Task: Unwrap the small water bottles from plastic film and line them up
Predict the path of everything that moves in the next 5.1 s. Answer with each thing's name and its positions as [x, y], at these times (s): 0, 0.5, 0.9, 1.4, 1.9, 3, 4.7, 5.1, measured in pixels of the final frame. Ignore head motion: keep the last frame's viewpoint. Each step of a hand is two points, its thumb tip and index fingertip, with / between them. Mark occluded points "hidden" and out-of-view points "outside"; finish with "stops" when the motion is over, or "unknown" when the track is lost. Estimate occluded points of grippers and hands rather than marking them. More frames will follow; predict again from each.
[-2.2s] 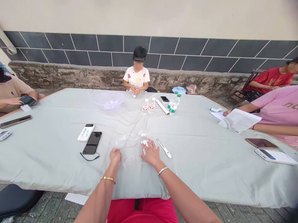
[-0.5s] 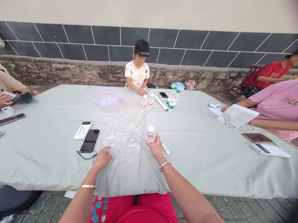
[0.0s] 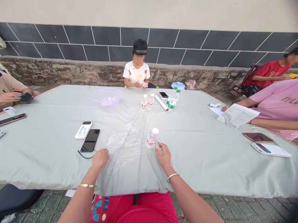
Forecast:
small red-label water bottle: [152, 139] [152, 139] [152, 139] [152, 139] [152, 139] [138, 102] [138, 99] [138, 99]
small red-label water bottle: [130, 96] [130, 96] [130, 96] [130, 96] [130, 96] [130, 96] [131, 121] [137, 140]
clear plastic film: [124, 147] [122, 162] [113, 154] [129, 155] [132, 149] [118, 138] hidden hidden
clear plastic film: hidden hidden [130, 96] [130, 96] [130, 96] [130, 96] [130, 117] [138, 138]
left hand: [107, 156]/[108, 154] [121, 163]/[119, 166] [103, 142]/[98, 144] [127, 150]/[125, 149] [131, 151]/[134, 151] [117, 138]/[119, 141] [124, 132]/[124, 133] [133, 139]/[132, 142]
right hand: [155, 147]/[156, 143] [119, 168]/[118, 157] [122, 174]/[121, 172] [127, 156]/[125, 156] [149, 152]/[148, 146] [136, 110]/[142, 109] [131, 130]/[131, 130] [155, 141]/[155, 139]

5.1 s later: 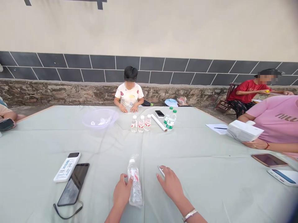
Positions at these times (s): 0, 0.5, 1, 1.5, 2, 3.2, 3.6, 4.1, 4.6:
small red-label water bottle: [135, 183] [132, 185] [131, 185] [128, 179] [134, 176] [151, 168] [154, 174] stops
white utility knife: [162, 172] [140, 167] outside [161, 174] [165, 181] stops
clear plastic film: [135, 184] [133, 187] [132, 186] [129, 184] [129, 181] [119, 185] [124, 191] [116, 214] [114, 208]
left hand: [130, 177]/[127, 179] [126, 177]/[126, 181] [124, 178]/[124, 179] [129, 178]/[123, 176] [121, 176]/[120, 180] [93, 204]/[96, 194] [100, 208]/[102, 212] [106, 190]/[98, 192] [101, 185]/[97, 185]
right hand: [157, 178]/[157, 174] [146, 169]/[141, 169] [158, 222]/outside [161, 184]/[159, 176] [133, 178]/[132, 170] [147, 175]/[153, 164] [150, 196]/[149, 183] [129, 221]/[124, 222] outside

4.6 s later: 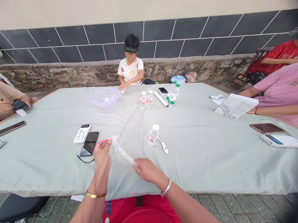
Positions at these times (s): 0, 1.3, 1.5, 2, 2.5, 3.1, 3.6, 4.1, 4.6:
small red-label water bottle: [153, 136] [146, 125] [139, 111] [135, 99] stops
clear plastic film: [121, 153] [126, 146] [126, 143] [120, 132] [109, 92] hidden hidden hidden hidden
left hand: [111, 140]/[107, 140] [126, 145]/[124, 143] [126, 143]/[124, 142] [119, 131]/[119, 132] [107, 94]/[104, 94] [119, 159]/[117, 148] [113, 160]/[111, 150] stops
right hand: [136, 166]/[137, 169] [144, 131]/[149, 126] [137, 116]/[143, 113] [135, 107]/[140, 105] [132, 126]/[130, 122] [131, 151]/[131, 142] [135, 162]/[135, 152] stops

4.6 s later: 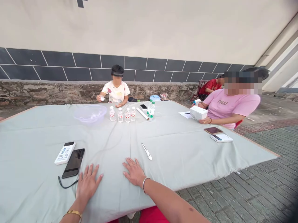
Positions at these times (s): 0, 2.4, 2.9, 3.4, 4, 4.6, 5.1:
small red-label water bottle: [112, 114] [125, 154] [122, 156] [121, 156] [120, 156] [125, 155] [124, 152]
white utility knife: [147, 151] [147, 151] [146, 149] [130, 148] [139, 161] [145, 152] [145, 152]
clear plastic film: [112, 114] [125, 154] [122, 156] [122, 157] [121, 157] [125, 155] [125, 150]
left hand: [100, 175]/[97, 165] [113, 161]/[112, 159] [121, 156]/[120, 157] [117, 156]/[119, 158] [116, 156]/[117, 157] [126, 156]/[120, 161] [126, 155]/[122, 156]
right hand: [123, 172]/[122, 163] [124, 159]/[122, 161] [144, 153]/[143, 149] [135, 148]/[132, 149] [145, 160]/[141, 163] [134, 161]/[129, 156] [121, 182]/[113, 167]

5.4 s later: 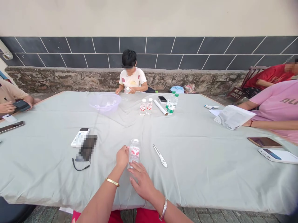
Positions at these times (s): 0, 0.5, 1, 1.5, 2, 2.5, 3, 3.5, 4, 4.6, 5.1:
small red-label water bottle: [134, 154] [134, 151] [140, 156] [140, 151] [147, 149] [146, 138] [144, 138] [144, 138] [145, 138] [139, 121] [138, 112]
clear plastic film: [134, 155] [130, 155] [126, 159] [121, 156] [115, 153] [117, 156] [114, 174] [125, 169] [119, 157] [124, 163] [118, 138]
left hand: [127, 147]/[126, 153] [127, 149]/[123, 153] [117, 148]/[117, 152] [104, 149]/[104, 152] [94, 152]/[92, 149] [99, 171]/[99, 155] [116, 166]/[115, 172] [122, 156]/[122, 163] [117, 148]/[116, 151] [127, 161]/[123, 165] [134, 158]/[135, 160]
right hand: [132, 178]/[126, 169] [129, 165]/[126, 160] [141, 155]/[142, 149] [141, 153]/[141, 146] [144, 150]/[151, 139] [142, 142]/[149, 133] [116, 180]/[113, 167] [125, 163]/[125, 163] [146, 149]/[149, 143] [137, 126]/[141, 124] unknown

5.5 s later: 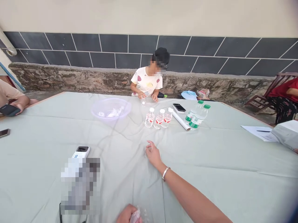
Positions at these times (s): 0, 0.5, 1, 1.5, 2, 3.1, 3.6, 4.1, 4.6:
small red-label water bottle: [143, 101] [143, 101] [143, 101] [143, 101] [143, 101] [143, 101] [139, 111] [148, 156] outside
clear plastic film: [123, 143] [118, 115] hidden hidden hidden hidden hidden hidden hidden
right hand: [148, 149]/[147, 141] [158, 182]/[151, 174] [158, 182]/[150, 178] [156, 182]/[151, 177] [155, 190]/[150, 180] [148, 170]/[143, 162] [136, 116]/[143, 115] [141, 159]/[144, 153] [162, 208]/[159, 200]

